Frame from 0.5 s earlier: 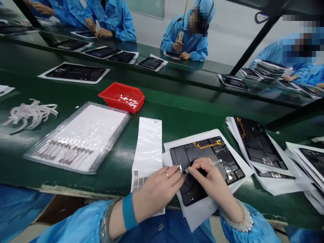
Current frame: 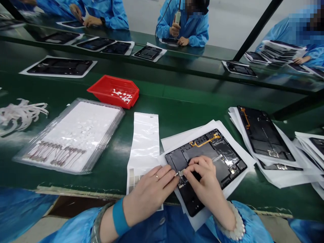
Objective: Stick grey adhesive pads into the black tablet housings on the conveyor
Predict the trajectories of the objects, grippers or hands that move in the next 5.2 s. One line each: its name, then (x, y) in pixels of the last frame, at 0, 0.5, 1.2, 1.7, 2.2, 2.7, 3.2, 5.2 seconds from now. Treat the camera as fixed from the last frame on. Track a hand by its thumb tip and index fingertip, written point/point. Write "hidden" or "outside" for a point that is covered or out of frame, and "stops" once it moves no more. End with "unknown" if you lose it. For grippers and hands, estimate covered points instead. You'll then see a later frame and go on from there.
left hand: (172, 184)/(178, 179) (172, 184)/(178, 179) (172, 183)/(178, 178) (172, 184)/(179, 176) (174, 182)/(181, 175) (181, 180)/(180, 176) (180, 180)/(181, 174) (42, 148)/(51, 160)
right hand: (186, 170)/(185, 176) (186, 169)/(185, 176) (185, 169)/(185, 177) (185, 170)/(185, 176) (193, 165)/(193, 170) (196, 160)/(195, 165) (196, 160)/(195, 165) (133, 175)/(144, 175)

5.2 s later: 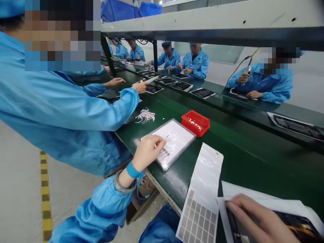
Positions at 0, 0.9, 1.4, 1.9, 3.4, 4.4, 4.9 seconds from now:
small wired component: hidden (186, 160) (196, 162) (246, 229) hidden hidden hidden
left hand: (166, 143)/(163, 151) (182, 164)/(189, 160) (177, 146)/(186, 140) (245, 230)/(243, 226) (228, 240)/outside (200, 171)/(203, 172) (166, 146)/(165, 148)
right hand: (218, 199)/(217, 206) (186, 162)/(185, 168) (197, 165)/(196, 170) (256, 231)/(252, 241) outside unknown

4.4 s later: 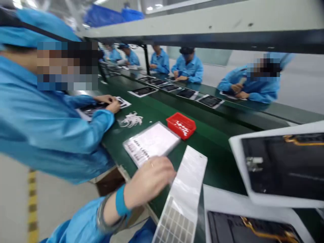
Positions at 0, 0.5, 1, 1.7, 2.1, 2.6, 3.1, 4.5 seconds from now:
small wired component: hidden hidden hidden hidden (153, 156) (154, 155) (155, 156) outside
left hand: (169, 176)/(174, 176) (145, 150)/(144, 152) (144, 142)/(143, 146) (147, 167)/(151, 169) (148, 161)/(153, 160) (150, 158)/(154, 158) (152, 157)/(156, 158) unknown

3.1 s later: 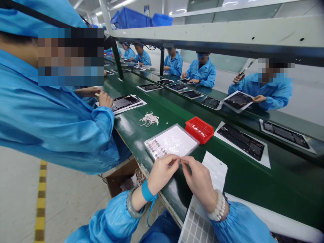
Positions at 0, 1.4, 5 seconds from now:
small wired component: (180, 160) outside hidden
right hand: (184, 164)/(178, 161) outside outside

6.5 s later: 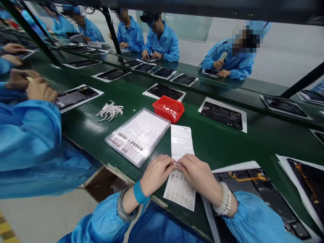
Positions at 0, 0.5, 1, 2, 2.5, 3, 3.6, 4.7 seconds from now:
small grey adhesive pad: (177, 164) (177, 165) (224, 198) (215, 200) (215, 198) (217, 200) stops
left hand: (176, 166)/(174, 168) (177, 165)/(176, 169) (191, 185)/(195, 179) (205, 202)/(212, 203) (211, 217)/(218, 200) (216, 209)/(216, 200) stops
right hand: (179, 165)/(179, 166) (180, 165)/(179, 169) (229, 195)/(231, 203) (223, 197)/(221, 204) (223, 197)/(221, 204) (245, 196)/(240, 191) (241, 197)/(237, 193) (239, 197)/(236, 194)

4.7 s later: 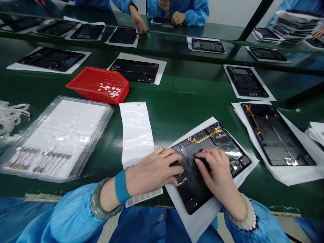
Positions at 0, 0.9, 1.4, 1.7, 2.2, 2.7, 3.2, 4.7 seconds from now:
small wired component: hidden hidden hidden hidden hidden hidden (21, 214) (63, 171)
left hand: (178, 182)/(179, 172) (131, 178)/(139, 170) (46, 159)/(49, 159) (41, 155)/(45, 159) (53, 155)/(53, 158) (2, 154)/(8, 163) (38, 208)/(60, 207) (55, 184)/(69, 174)

